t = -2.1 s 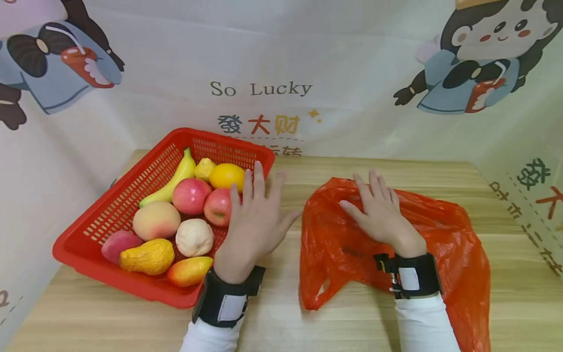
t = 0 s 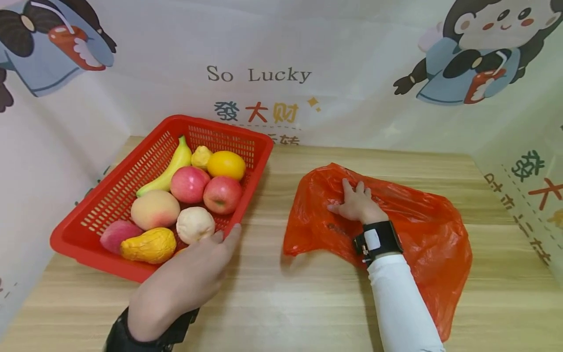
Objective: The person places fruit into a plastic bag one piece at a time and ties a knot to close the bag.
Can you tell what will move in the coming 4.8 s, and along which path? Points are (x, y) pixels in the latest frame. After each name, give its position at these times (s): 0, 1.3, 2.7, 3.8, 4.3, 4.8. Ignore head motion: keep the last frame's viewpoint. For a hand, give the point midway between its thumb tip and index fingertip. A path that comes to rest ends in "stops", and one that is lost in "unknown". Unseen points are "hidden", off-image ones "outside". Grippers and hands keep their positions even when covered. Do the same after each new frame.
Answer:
red plastic bag: (380, 230) (369, 229) (346, 219) (345, 217) (344, 210) (360, 203)
red plastic basket: (165, 198) (168, 197) (185, 202) stops
left hand: (232, 240) (234, 239) (264, 239) (309, 210) (318, 209) (310, 209)
right hand: (327, 191) (343, 214) (330, 200) (317, 199) (331, 192) (383, 159)

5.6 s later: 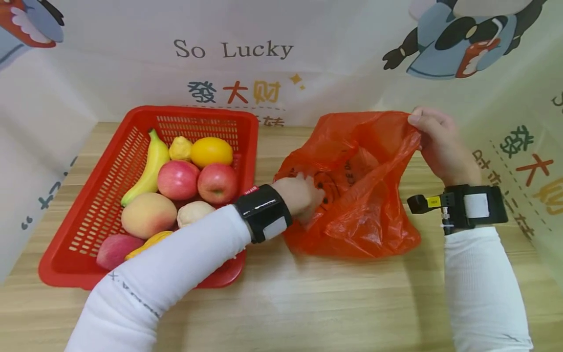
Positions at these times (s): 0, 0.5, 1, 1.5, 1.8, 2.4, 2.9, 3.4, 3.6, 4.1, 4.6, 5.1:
red plastic bag: (354, 188) (352, 188) (352, 190) (355, 188) (353, 189) (354, 189) (354, 190) (353, 190) (353, 191) (347, 191) (357, 191) (364, 194)
red apple: (217, 184) (217, 184) (217, 184) (221, 187) (221, 188) (220, 189) (223, 172) (248, 159) (271, 158) (315, 183) (333, 200) (335, 206)
left hand: (306, 206) (262, 164) (227, 173) (229, 180) (229, 185) (229, 184) (229, 166) (251, 153) (270, 155) (312, 177) (329, 196) (331, 200)
right hand: (393, 127) (397, 130) (402, 136) (405, 135) (405, 138) (405, 140) (405, 143) (403, 143) stops

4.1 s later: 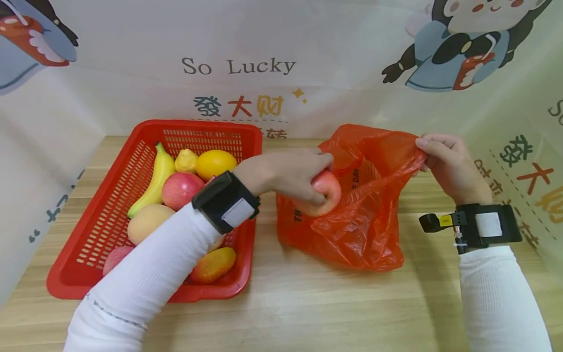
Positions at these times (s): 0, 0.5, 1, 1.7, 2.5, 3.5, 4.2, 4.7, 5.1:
red plastic bag: (350, 199) (360, 200) (368, 203) (365, 205) (364, 208) stops
red apple: (319, 193) (337, 209) (339, 215) (335, 213) (332, 212) stops
left hand: (316, 187) (333, 205) (335, 209) (338, 202) (334, 197) (314, 182) (246, 144) (226, 160) (224, 162)

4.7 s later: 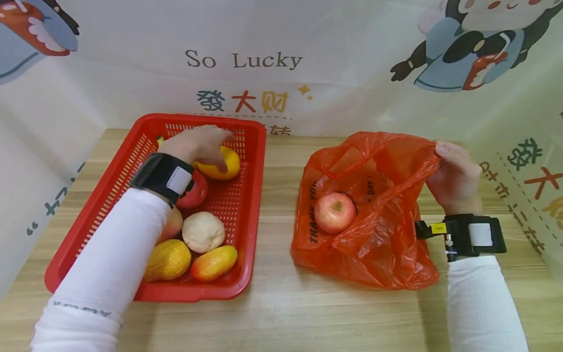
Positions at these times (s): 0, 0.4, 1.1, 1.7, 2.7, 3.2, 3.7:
smooth yellow lemon: (219, 163) (219, 162) (223, 164) (255, 148) (365, 185) (355, 172) (342, 170)
left hand: (229, 157) (227, 159) (230, 160) (257, 148) (357, 181) (350, 170) (341, 165)
right hand: (414, 151) (416, 153) (417, 154) (414, 153) (407, 156) (404, 162) (397, 160)

